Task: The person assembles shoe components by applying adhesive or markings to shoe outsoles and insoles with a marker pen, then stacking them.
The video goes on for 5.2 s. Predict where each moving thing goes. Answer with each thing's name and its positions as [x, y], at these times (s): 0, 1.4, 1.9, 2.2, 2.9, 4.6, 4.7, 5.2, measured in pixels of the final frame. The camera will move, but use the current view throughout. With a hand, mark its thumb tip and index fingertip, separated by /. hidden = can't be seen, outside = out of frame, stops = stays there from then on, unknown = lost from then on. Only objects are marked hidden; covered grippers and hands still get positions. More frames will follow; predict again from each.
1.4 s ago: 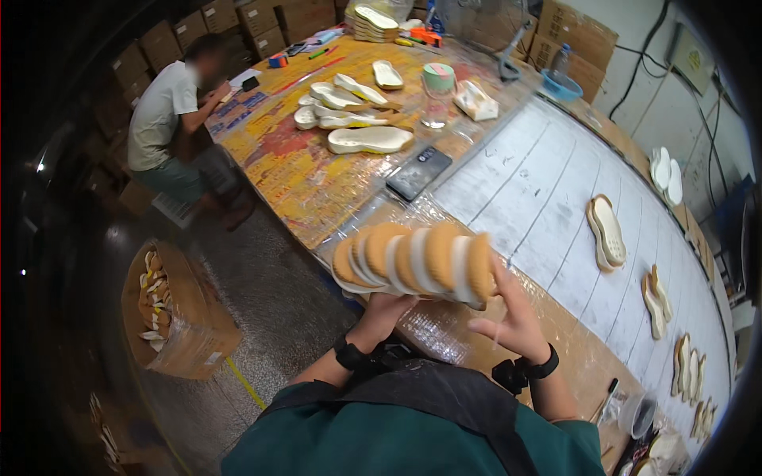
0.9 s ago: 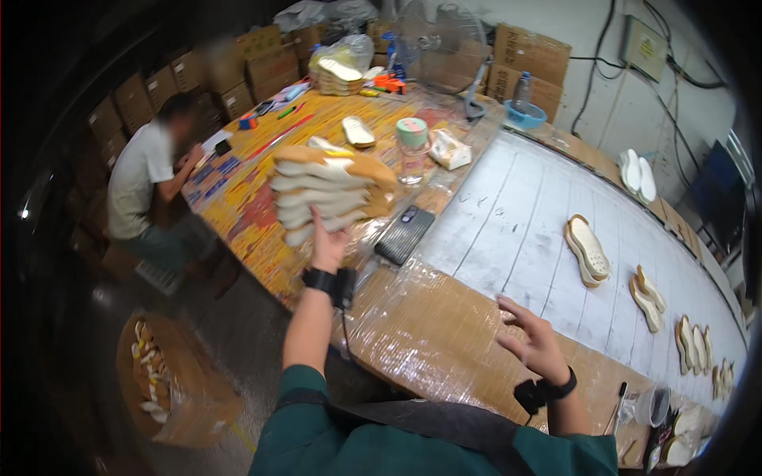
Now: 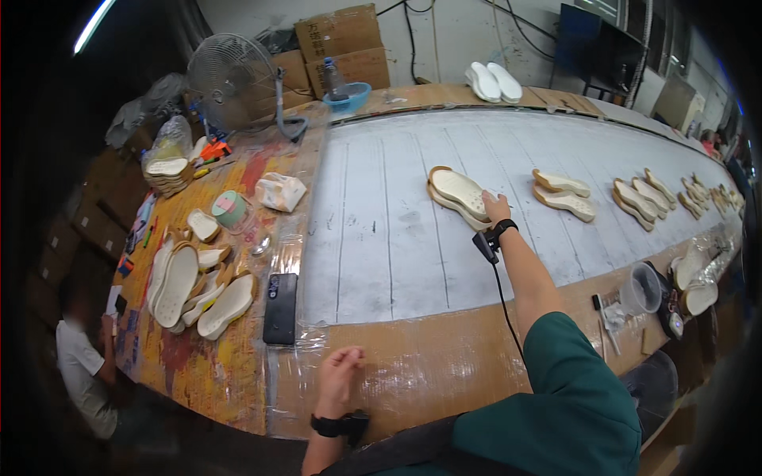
white and tan shoe sole: [460, 192] [434, 403] [398, 395] [382, 388] [384, 384] [417, 399] stops
white and tan shoe sole: [454, 206] [454, 206] [454, 206] [454, 206] [409, 257] [382, 410] [384, 411] [391, 415]
thin pen with blue tip: hidden hidden [452, 388] hidden hidden [467, 406] [474, 406] [458, 396]
left hand: [353, 350]/[356, 346] [385, 365]/[400, 366] [392, 391]/[377, 378] [367, 379]/[361, 362] [374, 391]/[344, 371] [351, 387]/[344, 366] [352, 390]/[344, 367] [368, 399]/[365, 376]
right hand: [484, 193]/[500, 193] [443, 335]/[436, 346] [418, 398]/[408, 390] [426, 418]/[409, 367] [417, 275]/[417, 265] [444, 437]/[420, 382] [445, 435]/[417, 383] [421, 414]/[397, 391]

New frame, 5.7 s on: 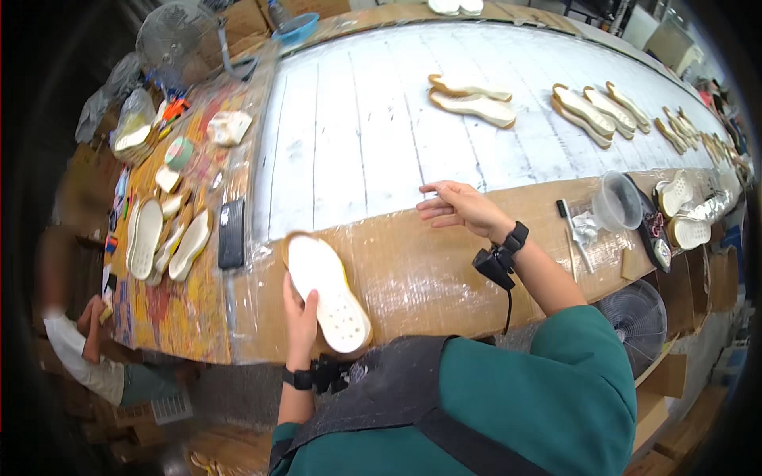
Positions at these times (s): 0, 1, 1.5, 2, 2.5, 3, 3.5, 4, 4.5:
white and tan shoe sole: [326, 292] [347, 309] [347, 309] [347, 309] [347, 309] [347, 309] [347, 309] [347, 309] hidden
white and tan shoe sole: [473, 108] [328, 240] [357, 325] [320, 299] [305, 302] [315, 281] [325, 294] [332, 301] [344, 308]
white and tan shoe sole: [470, 89] [470, 89] [470, 89] [470, 89] [470, 89] [470, 89] [470, 89] [437, 107] [294, 241]
thin pen with blue tip: [379, 269] [433, 249] [416, 268] [395, 292] [365, 297] [391, 278] [396, 268] [400, 260] [404, 252]
left hand: [311, 289]/[290, 270] [313, 243]/[278, 227] [304, 258]/[317, 234] [308, 285]/[289, 265] [318, 288]/[290, 272] [288, 277]/[298, 258] [311, 289]/[294, 269] [318, 303]/[306, 291] [285, 247]/[255, 232]
right hand: [438, 182]/[423, 189] [407, 244]/[390, 237] [361, 223]/[345, 221] [351, 304]/[348, 270] [334, 300]/[323, 270] [354, 314]/[338, 255] [411, 213]/[406, 210] [469, 93]/[488, 96] [377, 256]/[360, 237]

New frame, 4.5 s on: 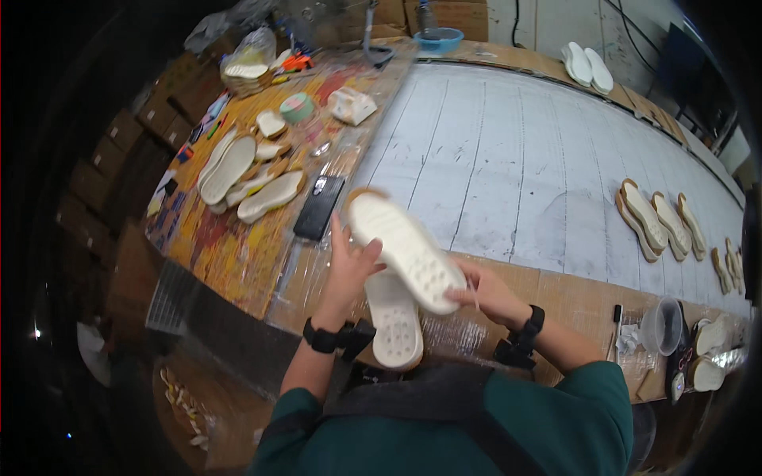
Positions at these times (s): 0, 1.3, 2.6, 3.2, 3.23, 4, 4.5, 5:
white and tan shoe sole: hidden hidden [406, 314] [401, 305] [403, 305] [484, 300] [424, 296] [227, 123]
white and tan shoe sole: hidden hidden [393, 306] [387, 294] [391, 293] [450, 284] [418, 283] [242, 134]
white and tan shoe sole: [392, 315] [392, 315] [382, 313] [359, 314] [363, 314] [414, 304] [365, 309] [211, 164]
white and tan shoe sole: [406, 251] [383, 335] [371, 337] [318, 360] [322, 362] [380, 345] [296, 342] [197, 183]
thin pen with blue tip: [472, 292] [437, 317] hidden hidden hidden hidden hidden hidden
left hand: [371, 244]/[344, 217] [373, 285]/[344, 254] [361, 302]/[374, 293] [332, 321]/[360, 304] [331, 319]/[360, 301] [343, 304]/[384, 273] [294, 330]/[332, 289] [353, 324]/[347, 315]
right hand: [449, 286]/[438, 262] [398, 320]/[393, 286] [390, 325]/[407, 280] [401, 324]/[410, 280] [399, 334]/[415, 282] [495, 293]/[453, 280] [442, 290]/[388, 288] [245, 111]/[223, 126]

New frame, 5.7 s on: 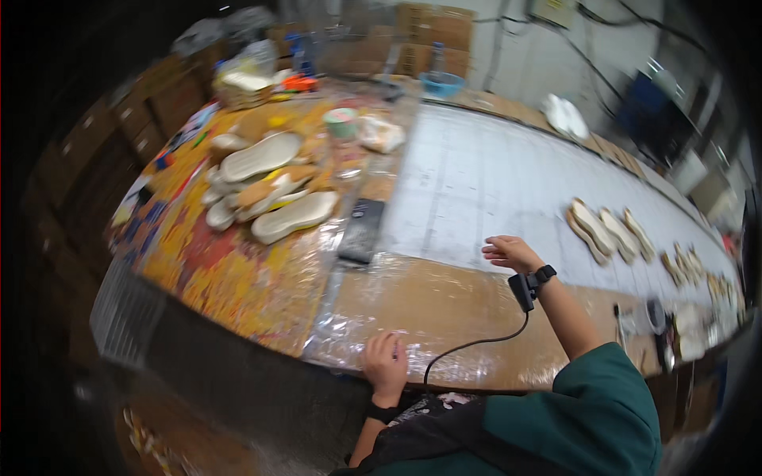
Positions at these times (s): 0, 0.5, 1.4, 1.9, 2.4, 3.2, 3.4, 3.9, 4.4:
pair of white and tan shoe soles: [591, 231] [591, 231] [591, 231] [591, 231] [575, 228] [524, 262] [519, 272] [502, 282] [524, 294]
thin pen with blue tip: hidden hidden hidden hidden hidden hidden hidden [573, 275] [572, 355]
left hand: [400, 344]/[398, 338] [393, 349]/[393, 343] [384, 338]/[381, 333] [382, 348]/[381, 343] [385, 358]/[385, 352] [511, 308]/[477, 277] [530, 304]/[492, 272] [474, 283]/[479, 268] [519, 309]/[514, 274]
right hand: [490, 240]/[484, 245] [577, 308]/[571, 307] [705, 280]/[688, 274] [616, 237]/[609, 237] [596, 237]/[596, 247] [546, 292]/[526, 285] [542, 312]/[523, 289] [530, 320]/[562, 257] [547, 370]/[563, 316]

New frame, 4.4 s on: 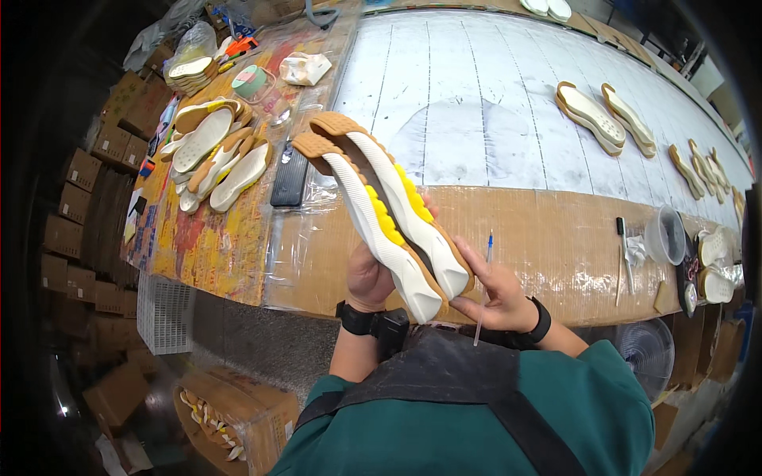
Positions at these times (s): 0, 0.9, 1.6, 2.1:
pair of white and tan shoe soles: [381, 217] [390, 245] [221, 194] [63, 246]
thin pen with blue tip: [483, 292] [484, 291] [477, 249] hidden
left hand: [376, 235]/[397, 188] [374, 257]/[400, 241] [205, 200]/[219, 186] [256, 352]/[227, 318]
right hand: [453, 306]/[460, 239] [454, 303]/[441, 259] [462, 261]/[450, 250] [461, 260]/[451, 253]

